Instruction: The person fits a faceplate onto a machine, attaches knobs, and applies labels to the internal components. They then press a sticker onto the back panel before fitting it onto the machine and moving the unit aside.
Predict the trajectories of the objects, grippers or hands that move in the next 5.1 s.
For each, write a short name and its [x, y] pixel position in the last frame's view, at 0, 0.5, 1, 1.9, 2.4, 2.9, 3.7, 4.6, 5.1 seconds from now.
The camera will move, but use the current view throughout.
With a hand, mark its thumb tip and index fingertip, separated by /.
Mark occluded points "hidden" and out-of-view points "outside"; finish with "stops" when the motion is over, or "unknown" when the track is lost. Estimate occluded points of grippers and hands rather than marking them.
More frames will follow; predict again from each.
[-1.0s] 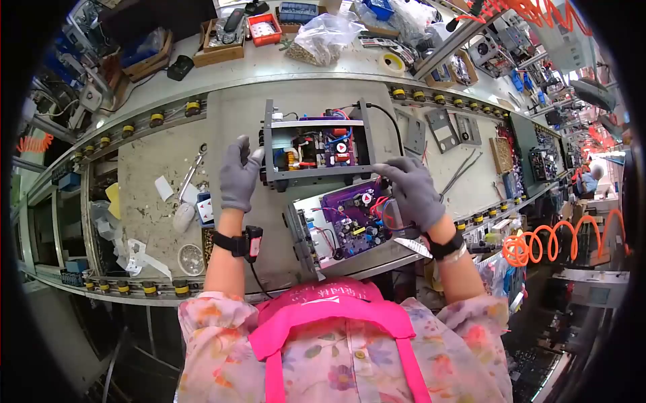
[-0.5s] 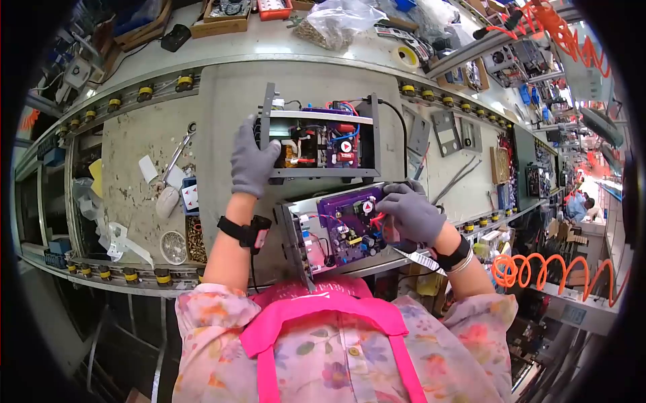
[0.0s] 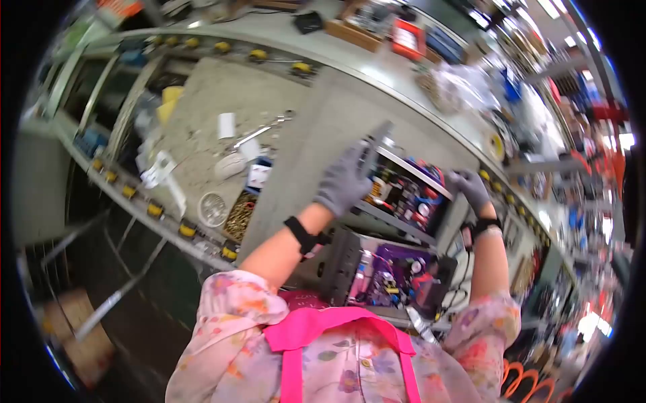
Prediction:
small white sticker sheet: [258, 176] [258, 176] [258, 176] hidden hidden hidden [269, 187] [424, 347] [446, 352]
left hand: [366, 177]/[362, 142] [287, 176]/[277, 155] [257, 178]/[248, 168] [264, 179]/[266, 172] [259, 180]/[265, 175] [256, 176]/[259, 168] [260, 185]/[264, 179] [412, 359]/[411, 344] [441, 371]/[444, 356]
right hand: [451, 176]/[448, 175] [455, 247]/[463, 220] [466, 274]/[474, 256] [438, 334]/[448, 324] [427, 347]/[436, 341] [421, 348]/[429, 339] [421, 349]/[433, 339] [426, 359]/[434, 348] [451, 369]/[463, 360]

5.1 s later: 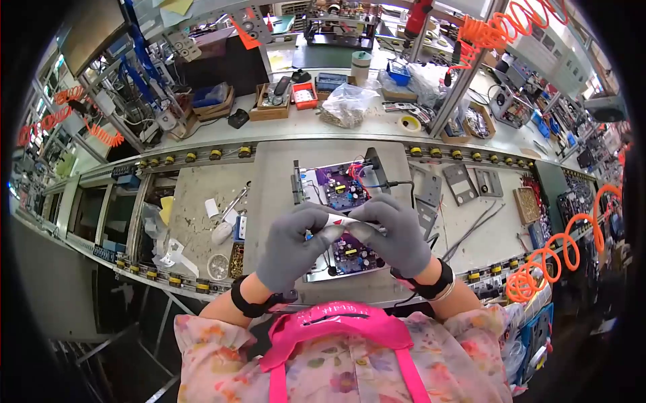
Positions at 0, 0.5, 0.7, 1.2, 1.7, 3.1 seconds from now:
small white sticker sheet: [338, 221] [335, 201] [338, 198] [337, 197] [271, 200] [240, 217]
round white sticker with red triangle: [338, 222] [336, 198] [341, 189] [351, 173] [357, 161] [348, 169]
left hand: [338, 231]/[338, 224] [334, 204]/[336, 203] [334, 201]/[335, 195] [335, 199]/[334, 191] [256, 193]/[256, 195] [295, 186]/[296, 193]
right hand: [352, 231]/[355, 218] [350, 204]/[349, 190] [345, 198]/[343, 186] [342, 196]/[344, 187] [358, 157]/[358, 156] [372, 155]/[375, 159]

